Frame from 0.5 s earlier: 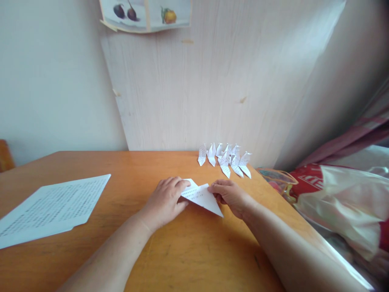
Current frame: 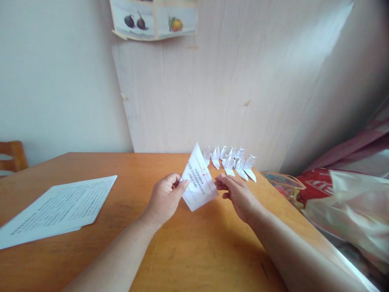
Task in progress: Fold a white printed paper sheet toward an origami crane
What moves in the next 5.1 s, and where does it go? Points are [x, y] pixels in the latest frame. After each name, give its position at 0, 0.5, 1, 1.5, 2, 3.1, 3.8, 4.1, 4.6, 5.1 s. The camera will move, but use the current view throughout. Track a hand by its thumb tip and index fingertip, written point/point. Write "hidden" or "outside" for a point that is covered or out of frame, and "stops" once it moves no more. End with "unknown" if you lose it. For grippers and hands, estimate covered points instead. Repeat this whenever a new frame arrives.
folded white printed paper: [198, 180] [203, 202] [196, 207] [192, 209] [192, 208] [190, 202] stops
left hand: [188, 181]/[187, 187] [189, 192]/[184, 181] [182, 201]/[181, 189] [180, 207]/[181, 207] [180, 215]/[181, 208] [179, 211]/[180, 217] [182, 210]/[181, 214] [183, 208]/[178, 216] [183, 215]/[181, 215] [183, 215]/[181, 215]
right hand: [221, 176]/[216, 183] [210, 195]/[209, 187] [199, 221]/[195, 201] [204, 232]/[190, 218] [209, 221]/[200, 219] [206, 204]/[208, 203] stops

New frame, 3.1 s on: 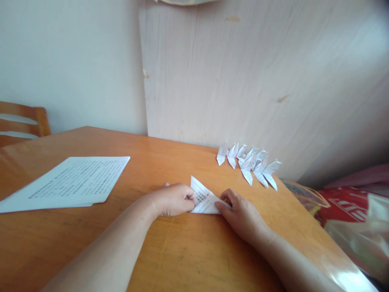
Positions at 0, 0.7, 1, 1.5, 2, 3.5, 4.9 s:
left hand: [192, 206]/[192, 212] [195, 206]/[192, 210] [197, 204]/[190, 211] [196, 211]/[193, 210] [196, 211]/[193, 210] [194, 208]/[208, 198] [193, 208]/[206, 201]
right hand: [220, 204]/[223, 203] [220, 203]/[222, 203] [220, 204]/[223, 204] [220, 204]/[223, 204] [219, 203]/[221, 202] [218, 204]/[213, 198] [210, 246]/[220, 206]

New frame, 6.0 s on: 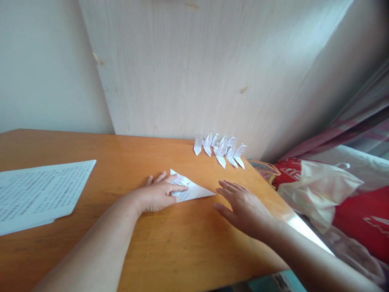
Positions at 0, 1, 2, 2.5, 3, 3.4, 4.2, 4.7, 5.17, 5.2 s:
folded white printed paper: [188, 188] [178, 185] [176, 185] [175, 186] [179, 188] [183, 188] [187, 189] stops
right hand: [217, 205]/[216, 192] [185, 203]/[187, 201] [178, 204]/[184, 204] [181, 205]/[185, 204] [189, 202]/[191, 200] [196, 200]/[200, 199] [215, 198]/[218, 198] [218, 198]/[220, 197] stops

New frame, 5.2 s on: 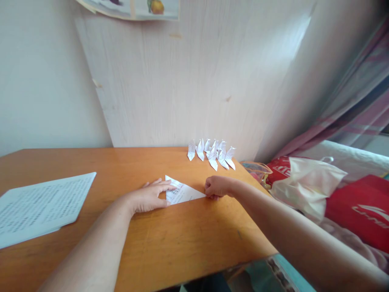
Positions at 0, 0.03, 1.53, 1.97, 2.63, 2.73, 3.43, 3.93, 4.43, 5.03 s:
folded white printed paper: [181, 192] [181, 192] [179, 193] [181, 183] [183, 174] [184, 175] [179, 182] [181, 186] [179, 177] [183, 176]
left hand: [169, 205]/[176, 189] [169, 205]/[176, 189] [170, 207]/[172, 183] [175, 197]/[171, 169] [176, 180]/[176, 176] [176, 180]/[177, 176] [169, 178]/[171, 177] [170, 179]/[172, 180] [169, 174]/[171, 174] [184, 185]/[182, 169]
right hand: [212, 198]/[211, 198] [212, 199]/[211, 198] [189, 190]/[192, 190] [191, 182]/[194, 183] [198, 168]/[196, 176] [197, 168]/[195, 178] [191, 175]/[193, 182] [189, 181]/[193, 179] [185, 186]/[186, 188] [191, 178]/[191, 181]

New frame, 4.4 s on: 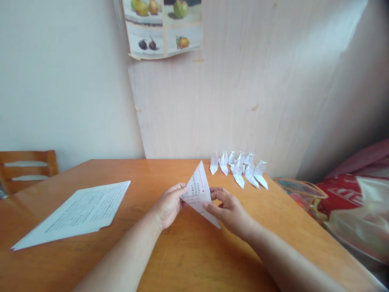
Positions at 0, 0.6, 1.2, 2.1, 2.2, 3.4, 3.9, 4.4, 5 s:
folded white printed paper: [199, 193] [203, 192] [201, 185] [205, 195] [205, 195] [209, 190] [207, 191] [208, 209] [210, 220]
left hand: [190, 188]/[192, 189] [204, 203]/[203, 184] [194, 188]/[199, 188] [198, 193]/[205, 193] [198, 193]/[205, 193] [198, 190]/[201, 190] [192, 186]/[195, 190] [195, 195]/[196, 190] [197, 212]/[202, 210]
right hand: [206, 204]/[207, 206] [213, 195]/[212, 198] [227, 180]/[224, 177] [215, 189]/[212, 190] [215, 189]/[213, 192] [219, 186]/[220, 187] [217, 189]/[218, 190] [213, 198]/[214, 197] [214, 206]/[213, 195]

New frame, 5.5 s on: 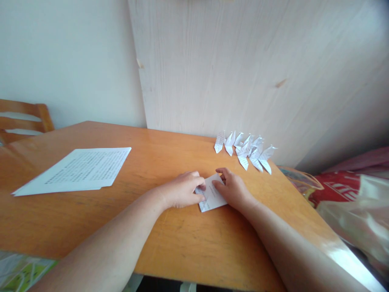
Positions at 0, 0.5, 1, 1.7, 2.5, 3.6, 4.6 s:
left hand: [204, 199]/[204, 194] [205, 202]/[205, 193] [208, 207]/[205, 192] [209, 209]/[205, 191] [208, 210]/[204, 192] [201, 205]/[206, 194] [195, 185]/[191, 175]
right hand: [215, 182]/[215, 171] [224, 176]/[227, 182] [217, 203]/[227, 201] [215, 205]/[227, 202] [234, 203]/[242, 197] [207, 210]/[211, 206] [207, 210]/[212, 207]

